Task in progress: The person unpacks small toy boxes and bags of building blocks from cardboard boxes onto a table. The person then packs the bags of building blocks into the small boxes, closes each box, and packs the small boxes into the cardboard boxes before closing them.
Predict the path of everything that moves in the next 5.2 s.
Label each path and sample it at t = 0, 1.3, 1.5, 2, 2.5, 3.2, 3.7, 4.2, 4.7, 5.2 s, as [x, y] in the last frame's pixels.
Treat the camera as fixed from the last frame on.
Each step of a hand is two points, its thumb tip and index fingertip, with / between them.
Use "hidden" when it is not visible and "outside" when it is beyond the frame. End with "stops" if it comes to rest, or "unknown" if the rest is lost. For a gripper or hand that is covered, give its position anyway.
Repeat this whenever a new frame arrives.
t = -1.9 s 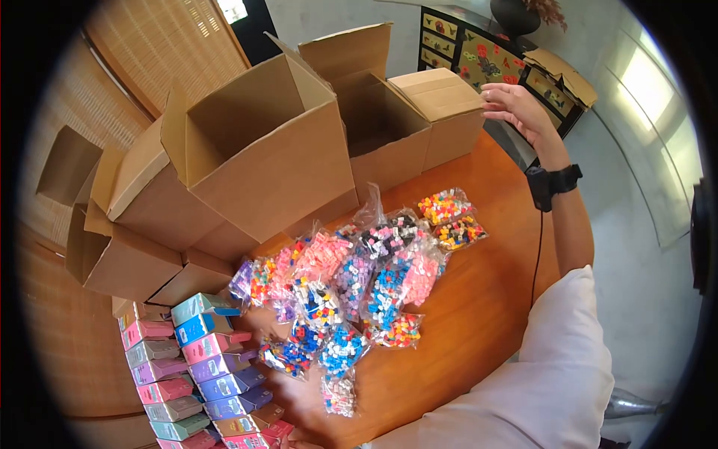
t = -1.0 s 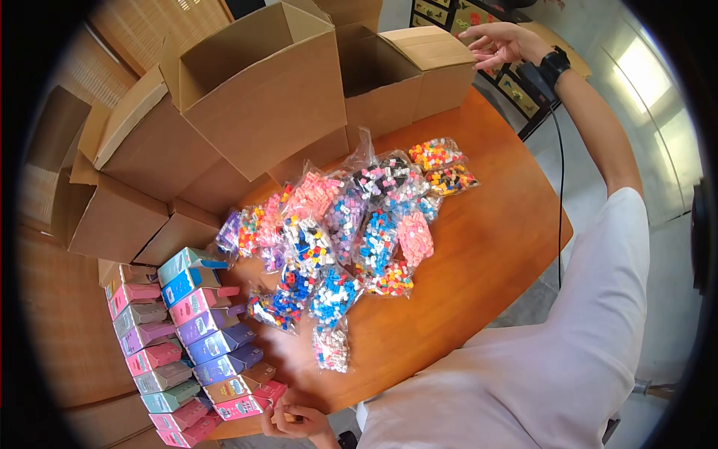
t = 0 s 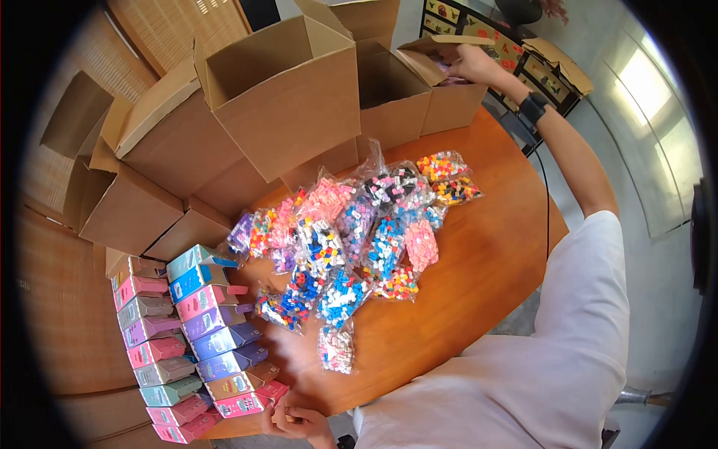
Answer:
light pink toy box: hidden [427, 63] [439, 44] [355, 255] [315, 286] [303, 282] [281, 281] [311, 294] [291, 383] [313, 382]
bag of white, pink and yellow blocks: hidden hidden hidden hidden hidden hidden hidden hidden [394, 207] [404, 222]
left hand: [281, 410]/[276, 401] [283, 412]/[279, 403] [290, 420]/[287, 414] [363, 321]/[315, 278] [227, 320]/[298, 275] [278, 333]/[250, 288] [245, 335]/[239, 291] [286, 372]/[239, 334] [279, 433]/[234, 417] [305, 420]/[258, 410]
right hand: [445, 66]/[442, 51] [427, 69]/[437, 54] [450, 50]/[463, 36] [422, 214]/[364, 235] [355, 332]/[315, 285] [323, 322]/[289, 280] [329, 290]/[321, 262] [360, 321]/[339, 311] [438, 192]/[432, 186] [312, 419]/[276, 388]

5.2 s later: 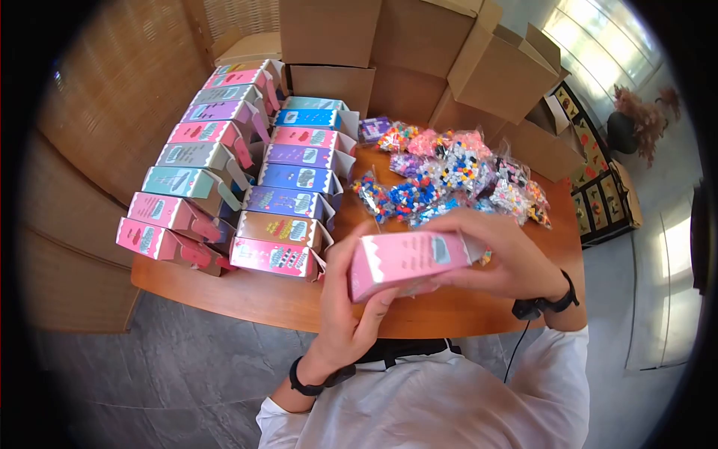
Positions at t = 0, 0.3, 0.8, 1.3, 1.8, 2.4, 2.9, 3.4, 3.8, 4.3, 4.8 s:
light pink toy box: [408, 263] [318, 79] [304, 87] [315, 86] stops
bunch of three purple toy boxes: hidden hidden hidden hidden hidden hidden hidden [556, 134] [600, 113] [630, 236] [605, 237]
left hand: [392, 291]/[356, 244] [374, 305]/[378, 292] [366, 301]/[375, 288] [366, 301]/[378, 291] [390, 290]/[390, 280] [391, 284]/[393, 274] [389, 276]/[387, 276] [368, 298]/[379, 283] [375, 301]/[385, 292] [567, 316]/[541, 209] [600, 266]/[554, 134]
right hand: [443, 270]/[434, 212] [332, 84]/[334, 57] [325, 80]/[324, 51] [605, 119]/[600, 114] [553, 117]/[555, 124] [542, 133]/[543, 137] [540, 122]/[538, 129] [544, 125]/[550, 127] [598, 103]/[596, 105] [646, 259]/[624, 175] [637, 302]/[632, 160]

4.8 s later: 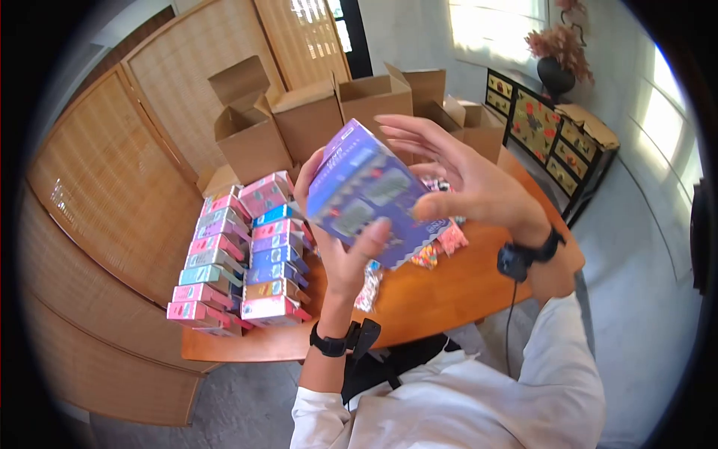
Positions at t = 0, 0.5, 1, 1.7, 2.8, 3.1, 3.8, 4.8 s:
bunch of three purple toy boxes: [376, 196] [416, 146] [394, 135] [374, 123] [367, 145] [389, 171] [371, 254] [397, 239]
bag of white, blue and yellow blocks: hidden hidden hidden hidden hidden hidden [425, 207] [464, 182]
left hand: [365, 217]/[332, 165] [419, 200]/[374, 103] [406, 179]/[348, 93] [367, 132]/[328, 98] [331, 159]/[310, 119] [391, 186]/[353, 134] [362, 272]/[327, 237] [396, 261]/[352, 229]
right hand: [412, 216]/[387, 130] [433, 197]/[421, 98] [414, 178]/[391, 101] [387, 136]/[395, 91] [423, 118]/[412, 102] [423, 168]/[417, 147] [442, 199]/[439, 198] [422, 250]/[418, 220]

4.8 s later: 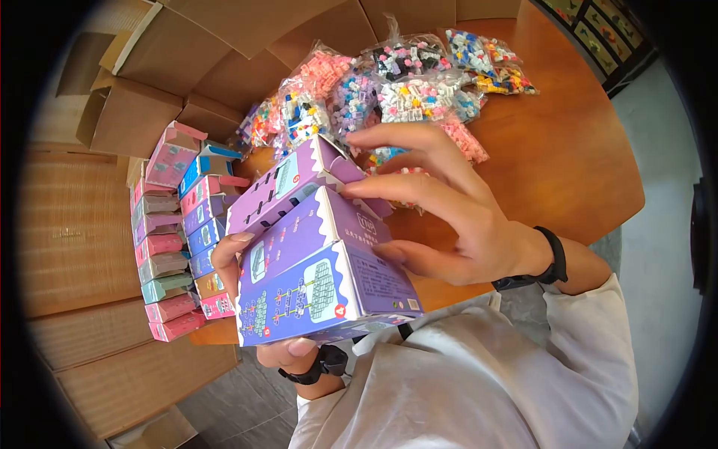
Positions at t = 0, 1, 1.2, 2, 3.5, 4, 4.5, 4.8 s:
bunch of three purple toy boxes: [314, 247] [322, 255] [326, 256] [273, 268] [273, 252] [280, 276] [290, 325] [246, 330]
bag of black, white and pink blocks: hidden [377, 252] [399, 193] [460, 7] [455, 46] stops
bag of mostly light blue blocks: hidden hidden hidden hidden [407, 207] [388, 69] stops
left hand: [304, 334]/[239, 228] [295, 304]/[228, 220] [270, 269]/[213, 195] [244, 345]/[180, 268] [285, 340]/[195, 274] [279, 365]/[210, 290] [293, 382]/[221, 341] [250, 373]/[170, 349]
right hand: [381, 249]/[356, 185] [401, 210]/[389, 183] [387, 273]/[362, 226] [499, 43]/[502, 26] [438, 224]/[426, 199] [431, 92]/[410, 83] [326, 367]/[215, 311] [267, 366]/[178, 345]

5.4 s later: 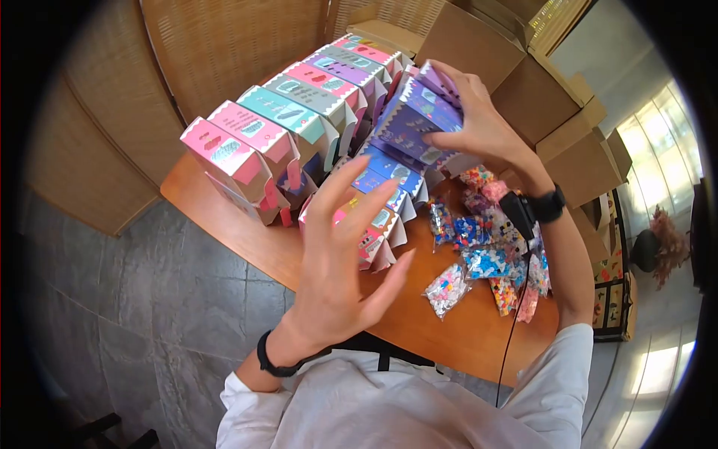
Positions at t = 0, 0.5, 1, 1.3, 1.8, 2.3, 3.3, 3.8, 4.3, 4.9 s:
slim bright pink toy box: [228, 161] [228, 161] [228, 161] [228, 161] [228, 161] [228, 161] [228, 161] [228, 161] [230, 178] [220, 181]
left hand: [397, 249]/[386, 180] [354, 317]/[372, 310] [429, 319]/[452, 300] [438, 316]/[466, 293] [443, 322]/[467, 305] [446, 324]/[467, 313] [344, 251]/[377, 225] [203, 160]/[253, 115] [209, 161]/[233, 128] [184, 171]/[218, 133]
right hand: [431, 137]/[437, 62] [445, 166]/[469, 94] [561, 288]/[574, 275] [583, 277]/[584, 271] [563, 282]/[564, 277] stops

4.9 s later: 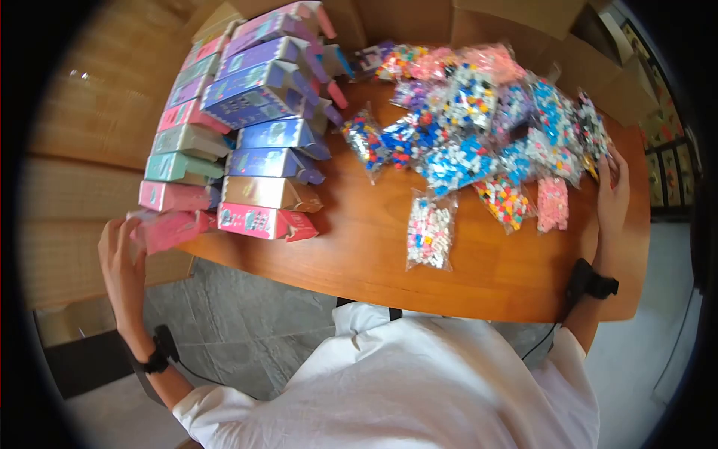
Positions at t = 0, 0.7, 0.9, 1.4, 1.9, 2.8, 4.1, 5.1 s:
slim bright pink toy box: [171, 230] [358, 313] [401, 288] [405, 288] [407, 292] [381, 285] [426, 308] [423, 305]
bag of yellow, red and black blocks: [589, 166] [589, 166] [596, 169] [597, 169] [602, 183] [614, 216] [404, 404] hidden
left hand: [135, 250]/[132, 221] [357, 330]/[319, 283] [395, 312]/[383, 271] [402, 314]/[411, 281] [414, 324]/[386, 297] [377, 318]/[355, 292] [394, 323]/[378, 295] [390, 328]/[365, 295]
right hand: [604, 158]/[607, 147] [611, 162]/[615, 153] [610, 165]/[614, 155] [604, 163]/[606, 155] [587, 190]/[604, 179] [602, 217]/[609, 215] [438, 371]/[427, 343] [428, 332]/[422, 316]

